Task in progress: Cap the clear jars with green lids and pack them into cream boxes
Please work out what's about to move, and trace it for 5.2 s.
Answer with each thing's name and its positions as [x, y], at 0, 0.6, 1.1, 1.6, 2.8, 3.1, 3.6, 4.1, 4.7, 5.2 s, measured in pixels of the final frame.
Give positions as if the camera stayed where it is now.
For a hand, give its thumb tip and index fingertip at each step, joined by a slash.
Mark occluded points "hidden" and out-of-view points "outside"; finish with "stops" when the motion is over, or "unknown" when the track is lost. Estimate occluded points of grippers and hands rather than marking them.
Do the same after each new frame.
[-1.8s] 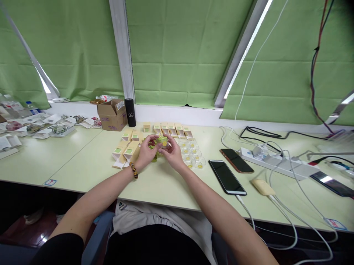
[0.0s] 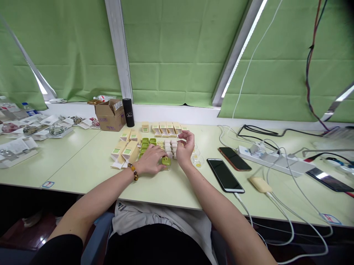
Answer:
cream paper box: [156, 130] [156, 130] [156, 126] [158, 120] [164, 143] [163, 150] [163, 134] [163, 138] [161, 143] [163, 142]
left hand: [167, 167]/[168, 160] [159, 143]/[159, 143] [159, 143]/[159, 142] [156, 135]/[163, 127] [157, 140]/[160, 131] [155, 142]/[158, 136] [161, 145]/[153, 129] [158, 141]/[160, 135] [160, 143]/[161, 135] [161, 144]/[162, 137]
right hand: [178, 144]/[183, 132] [180, 143]/[183, 132] [180, 141]/[183, 131] [177, 138]/[181, 131] [168, 142]/[168, 133] [168, 145]/[164, 141] [168, 146]/[175, 133] [169, 143]/[165, 138] stops

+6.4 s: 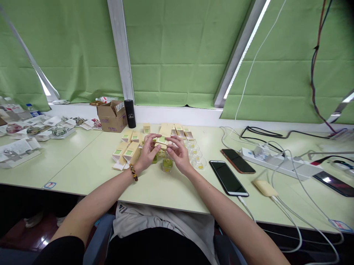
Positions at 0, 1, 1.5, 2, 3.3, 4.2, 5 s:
clear jar with green lid: [167, 165] [167, 165] [167, 165] [167, 165] [180, 145] [177, 145] [169, 154]
cream paper box: [163, 139] [164, 138] [166, 131] [154, 132] [164, 156] [167, 163] [167, 164]
left hand: [161, 145]/[161, 137] [163, 146]/[162, 139] [163, 146]/[162, 135] [159, 140]/[153, 131] [164, 167]/[158, 154] [166, 156]/[168, 155] [158, 158]/[167, 147]
right hand: [168, 148]/[166, 139] [167, 147]/[167, 140] [167, 148]/[166, 137] [165, 154]/[161, 144] [179, 147]/[179, 142] [178, 144]/[179, 143] [170, 156]/[168, 150]

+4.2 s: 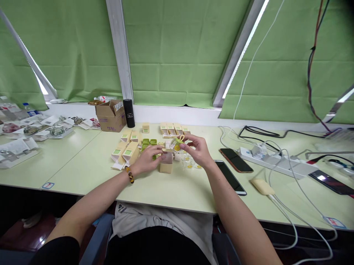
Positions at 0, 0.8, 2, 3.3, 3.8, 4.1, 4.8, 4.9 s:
clear jar with green lid: [176, 145] [168, 153] [165, 160] hidden hidden hidden hidden hidden
left hand: [165, 156]/[168, 154] [157, 157]/[166, 147] [158, 157]/[166, 146] [157, 157]/[160, 154] [158, 157]/[159, 155] [159, 158]/[159, 157] [158, 161]/[157, 164] [159, 162]/[156, 165]
right hand: [177, 144]/[178, 143] [169, 155]/[167, 149] [168, 156]/[164, 159] [170, 159]/[165, 149] [170, 157]/[167, 156] [169, 159]/[167, 159] [169, 163]/[167, 166] [169, 164]/[168, 167]

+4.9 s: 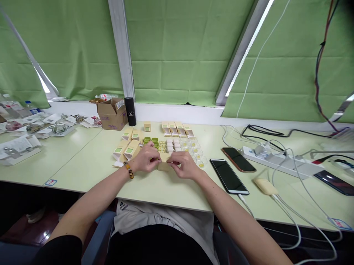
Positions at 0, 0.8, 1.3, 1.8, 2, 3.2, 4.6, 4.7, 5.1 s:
cream paper box: [164, 163] [165, 162] [165, 162] [166, 157] [159, 132] [147, 129] stops
green square lid: hidden hidden hidden hidden [154, 157] [154, 157] [154, 157] [156, 159] [164, 151]
left hand: [161, 160]/[157, 164] [155, 154]/[161, 154] [161, 157]/[166, 151] [165, 158]/[173, 148] [159, 138]/[164, 128] [146, 131]/[148, 127] [150, 160]/[148, 163] [151, 160]/[149, 163] [160, 158]/[159, 161]
right hand: [171, 163]/[169, 166] [175, 164]/[171, 155] [180, 159]/[175, 151] [182, 154]/[177, 145] [182, 153]/[177, 144] [179, 155]/[173, 145] [165, 169]/[163, 169] [166, 166]/[163, 164] [169, 157]/[167, 151]

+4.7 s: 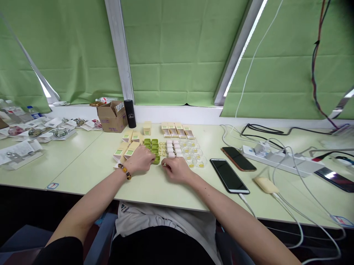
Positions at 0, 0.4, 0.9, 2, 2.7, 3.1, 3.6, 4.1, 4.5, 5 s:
green square lid: [156, 160] [164, 152] [164, 149] [156, 145] [155, 142] [156, 144] [162, 151] [163, 152] [164, 155] [163, 155]
small pale yellow lid ring: hidden hidden hidden hidden hidden [162, 150] [170, 150] [166, 152] hidden hidden
left hand: [152, 161]/[150, 165] [160, 159]/[159, 162] [160, 149]/[159, 153] [160, 151]/[159, 139] [155, 144]/[156, 136] [155, 145]/[158, 138] [162, 152]/[165, 145] [163, 154]/[166, 146] [163, 157]/[167, 149] [164, 159]/[167, 151]
right hand: [166, 167]/[163, 165] [169, 158]/[167, 152] [168, 156]/[167, 144] [168, 155]/[164, 154] [167, 158]/[163, 159] [165, 155]/[162, 153] [170, 151]/[170, 148] [169, 153]/[166, 152] [169, 154]/[165, 154] [166, 155]/[164, 156]

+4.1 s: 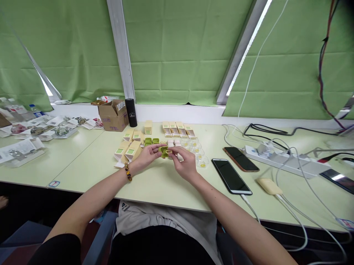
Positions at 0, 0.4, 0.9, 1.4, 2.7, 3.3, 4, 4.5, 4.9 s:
small pale yellow lid ring: [167, 151] hidden hidden hidden [161, 147] [161, 147] hidden hidden hidden
left hand: [164, 153]/[167, 146] [164, 156]/[168, 148] [165, 159]/[168, 150] [163, 157]/[165, 149] [162, 149]/[160, 152] [160, 146]/[159, 149] [164, 156]/[166, 144] stops

